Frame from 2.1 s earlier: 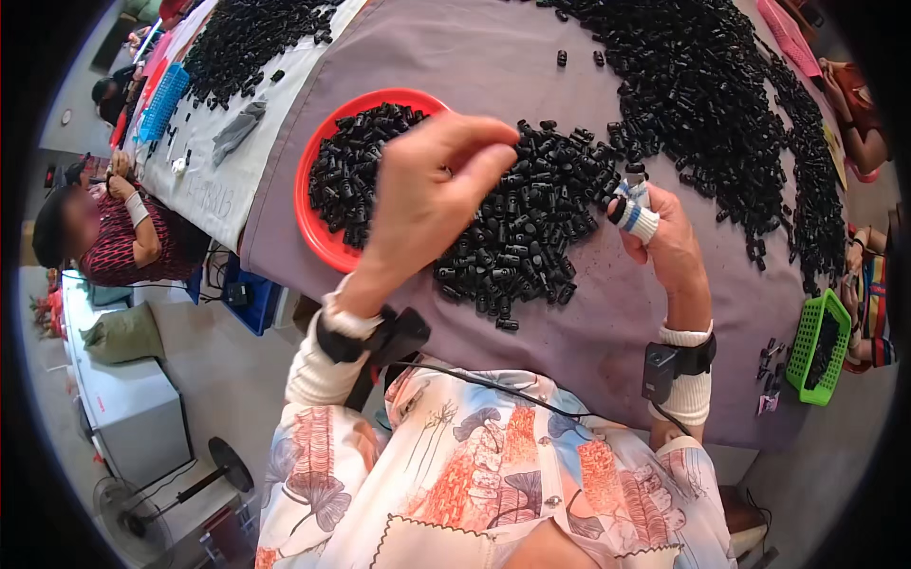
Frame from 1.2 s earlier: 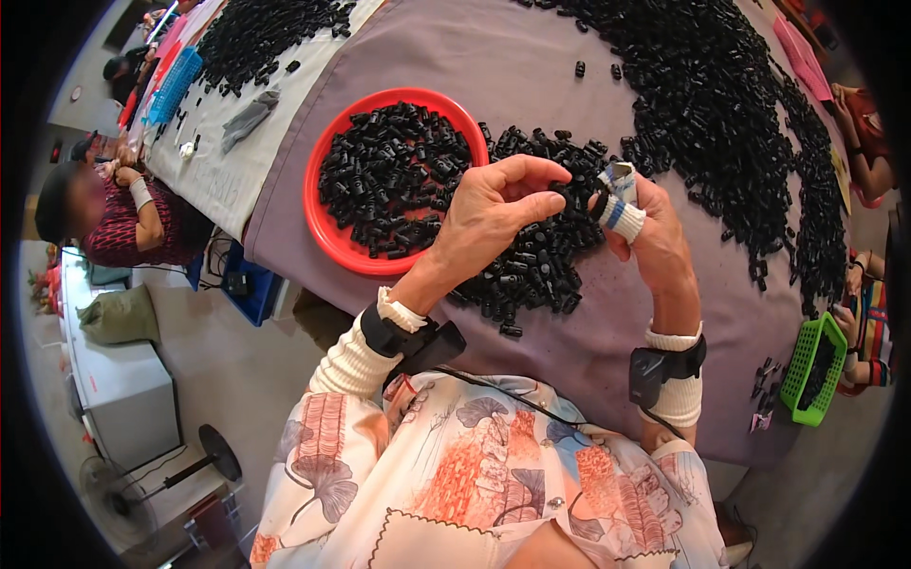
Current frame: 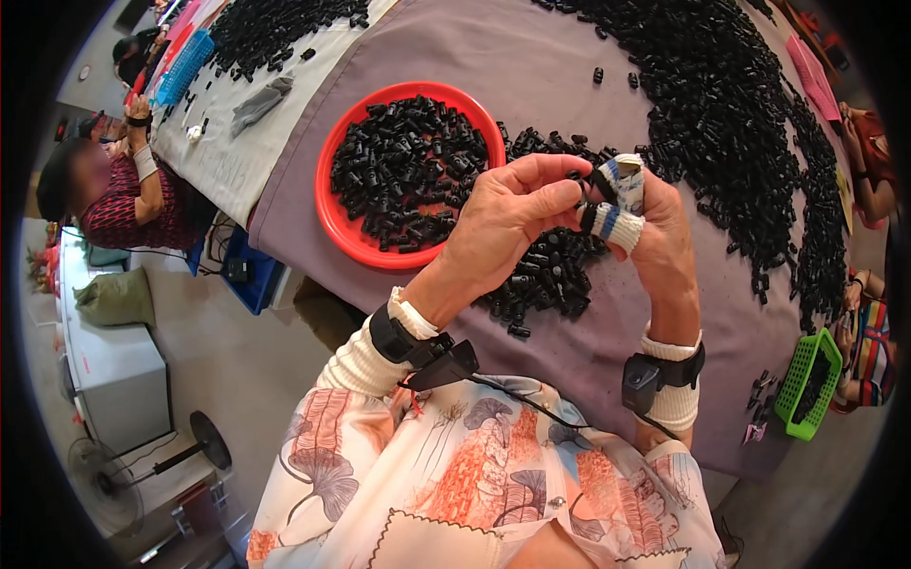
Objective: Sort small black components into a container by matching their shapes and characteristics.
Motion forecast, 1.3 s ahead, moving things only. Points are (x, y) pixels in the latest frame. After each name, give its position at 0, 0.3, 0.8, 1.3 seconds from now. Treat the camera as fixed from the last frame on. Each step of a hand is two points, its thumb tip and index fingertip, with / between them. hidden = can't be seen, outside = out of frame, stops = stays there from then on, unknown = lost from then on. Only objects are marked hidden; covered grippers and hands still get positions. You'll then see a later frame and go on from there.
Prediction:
small metal trimming blade: (626, 169) (626, 166) (596, 182) (593, 188)
small black plastic component: (581, 186) (579, 185) (576, 194) (580, 205)
right hand: (579, 209)/(593, 197) (582, 204)/(597, 189) (566, 226)/(582, 204) (566, 232)/(580, 222)

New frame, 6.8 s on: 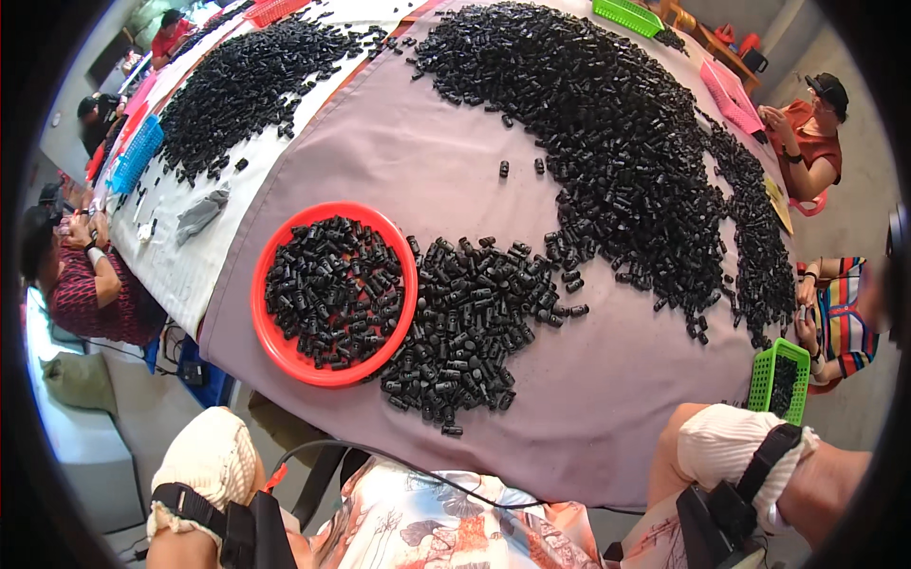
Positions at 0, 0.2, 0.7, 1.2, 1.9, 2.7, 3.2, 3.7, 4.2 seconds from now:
small metal trimming blade: hidden hidden hidden hidden hidden (578, 298) (550, 312) (512, 285) (511, 273)
small black plastic component: hidden hidden hidden hidden hidden (488, 397) (491, 402) (461, 285) (469, 281)

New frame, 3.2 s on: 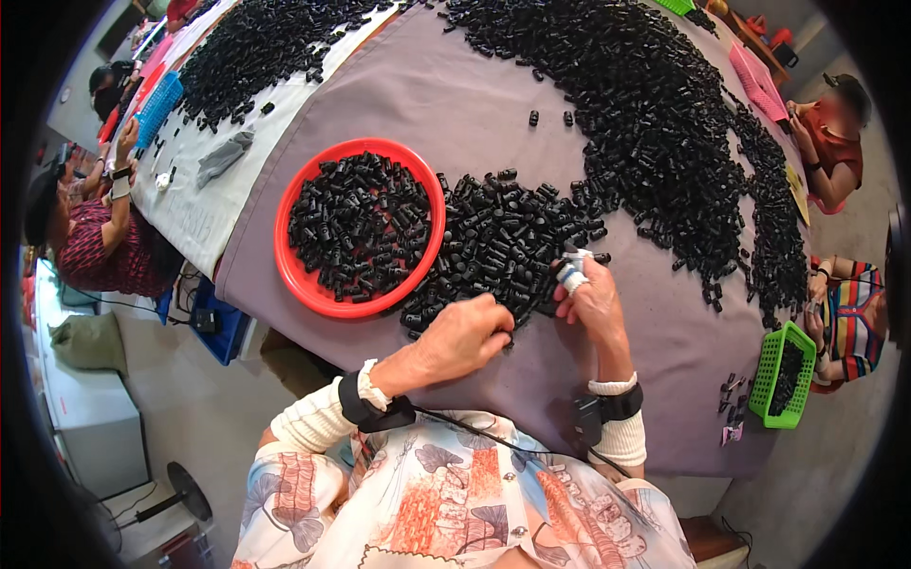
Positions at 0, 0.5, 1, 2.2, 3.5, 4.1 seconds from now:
small metal trimming blade: (571, 257) (540, 214) (539, 202) (527, 176) (519, 211) (518, 209)
small black plastic component: (508, 341) (490, 212) (499, 205) (500, 225) (502, 224) (494, 227)
left hand: (501, 335)/(503, 325) (472, 198)/(488, 189) (482, 195)/(495, 179) (482, 212)/(494, 207) (484, 208)/(504, 196) (485, 210)/(503, 202)
right hand: (569, 274)/(559, 275) (501, 247)/(508, 233) (502, 232)/(510, 213) (514, 208)/(507, 199) (499, 251)/(523, 237) (495, 250)/(516, 232)

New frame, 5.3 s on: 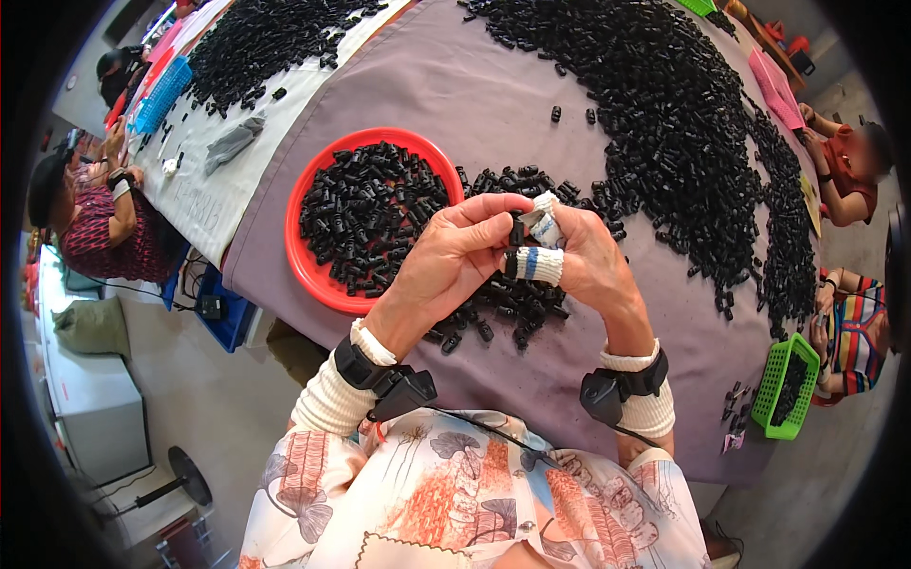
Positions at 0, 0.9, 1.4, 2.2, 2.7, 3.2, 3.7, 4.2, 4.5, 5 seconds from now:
small metal trimming blade: (531, 219) (527, 238) (534, 230) (527, 241) (537, 235) (525, 240) (517, 248) hidden hidden hidden
small black plastic component: (517, 230) (519, 238) (520, 241) (517, 244) (519, 243) (510, 248) (508, 250) hidden hidden hidden
left hand: (499, 212)/(525, 201) (506, 216)/(528, 209) (510, 218)/(531, 211) (507, 224)/(528, 217) (511, 243)/(523, 227) (496, 230)/(521, 222) (497, 235)/(519, 225) (400, 212)/(403, 195) (480, 238)/(489, 228) (536, 285)/(538, 282)
right hand: (511, 262)/(527, 237) (511, 267)/(530, 252) (512, 270)/(532, 250) (509, 274)/(528, 257) (509, 272)/(528, 254) (505, 277)/(522, 258) (497, 280)/(516, 263) (626, 262)/(629, 244) (622, 269)/(624, 261) (615, 279)/(618, 280)

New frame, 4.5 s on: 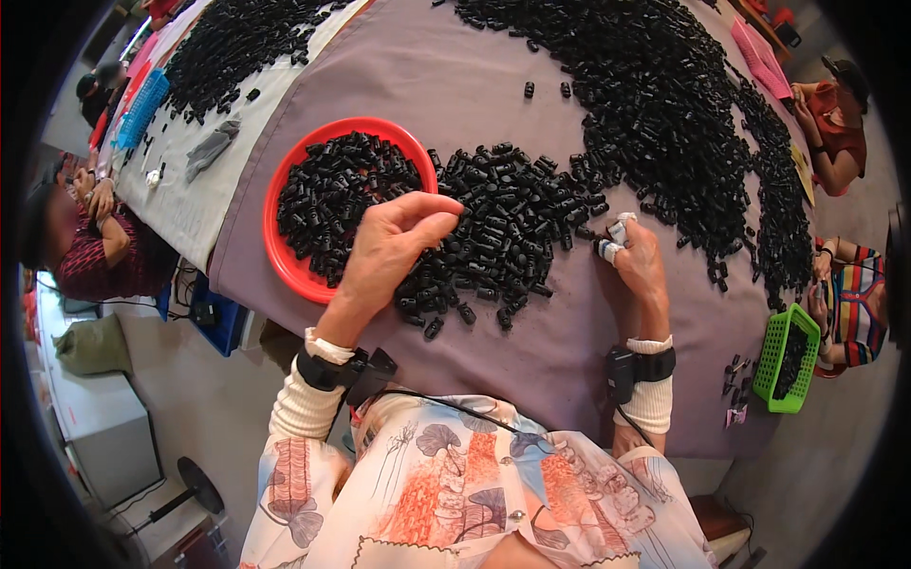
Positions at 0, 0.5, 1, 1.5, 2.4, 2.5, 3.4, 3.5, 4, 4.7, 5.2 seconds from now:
small metal trimming blade: hidden hidden (540, 226) (557, 215) hidden hidden hidden hidden (509, 198) (504, 205) (503, 212)
left hand: (450, 218)/(459, 208) (513, 263)/(515, 261) (502, 269)/(502, 245) (501, 242)/(497, 220) (474, 206)/(491, 184) (471, 206)/(491, 184) (470, 189)/(492, 170) (466, 189)/(488, 169) (464, 199)/(491, 176) (473, 202)/(496, 182) (474, 200)/(497, 187)
right hand: (606, 242)/(608, 234) (599, 253)/(602, 254) (537, 247)/(526, 237) (560, 235)/(542, 232) (499, 226)/(503, 213) (491, 228)/(500, 213) (495, 225)/(514, 208) (495, 225)/(515, 210) (484, 244)/(507, 223) (488, 246)/(509, 224) (484, 249)/(503, 232)

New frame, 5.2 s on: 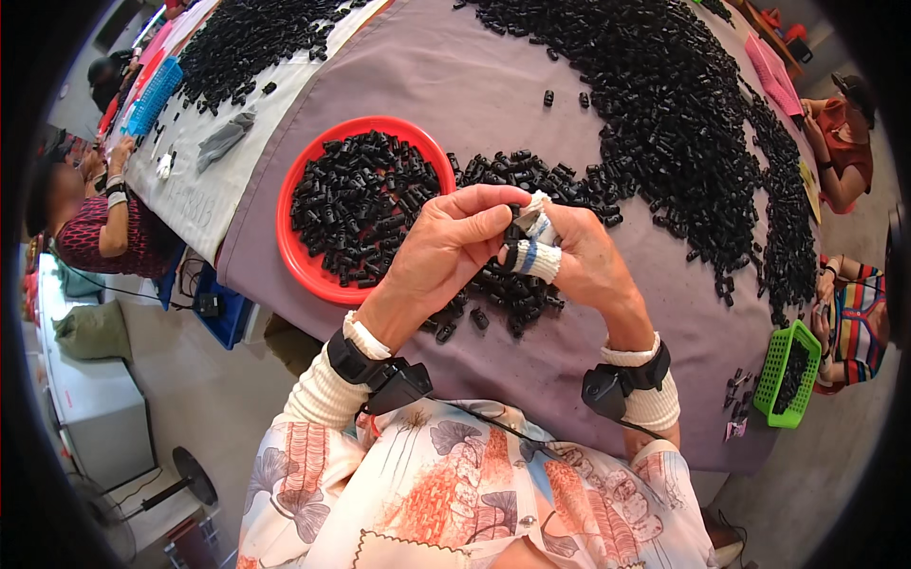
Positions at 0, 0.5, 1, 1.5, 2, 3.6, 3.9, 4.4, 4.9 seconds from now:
small metal trimming blade: (525, 220) (529, 216) (526, 221) (524, 220) (529, 211) hidden (527, 222) (541, 219) (565, 201)
small black plastic component: (514, 225) (514, 226) (512, 226) (510, 227) (516, 228) (449, 213) hidden hidden hidden
small black plastic component: (478, 319) (478, 319) (478, 319) (478, 319) (478, 319) (478, 319) (478, 319) (493, 280) (513, 225)
left hand: (499, 207)/(521, 196) (499, 206)/(522, 194) (498, 210)/(520, 197) (498, 212)/(519, 197) (500, 223)/(510, 206) (443, 199)/(456, 188) (469, 296)/(479, 275) (494, 288)/(491, 274) (512, 234)/(516, 201)
right hand: (506, 256)/(524, 240) (505, 261)/(524, 242) (505, 259)/(522, 241) (507, 257)/(521, 239) (501, 255)/(517, 241) (490, 264)/(502, 245) (504, 252)/(516, 239) (518, 252)/(524, 236) (526, 237)/(535, 221)

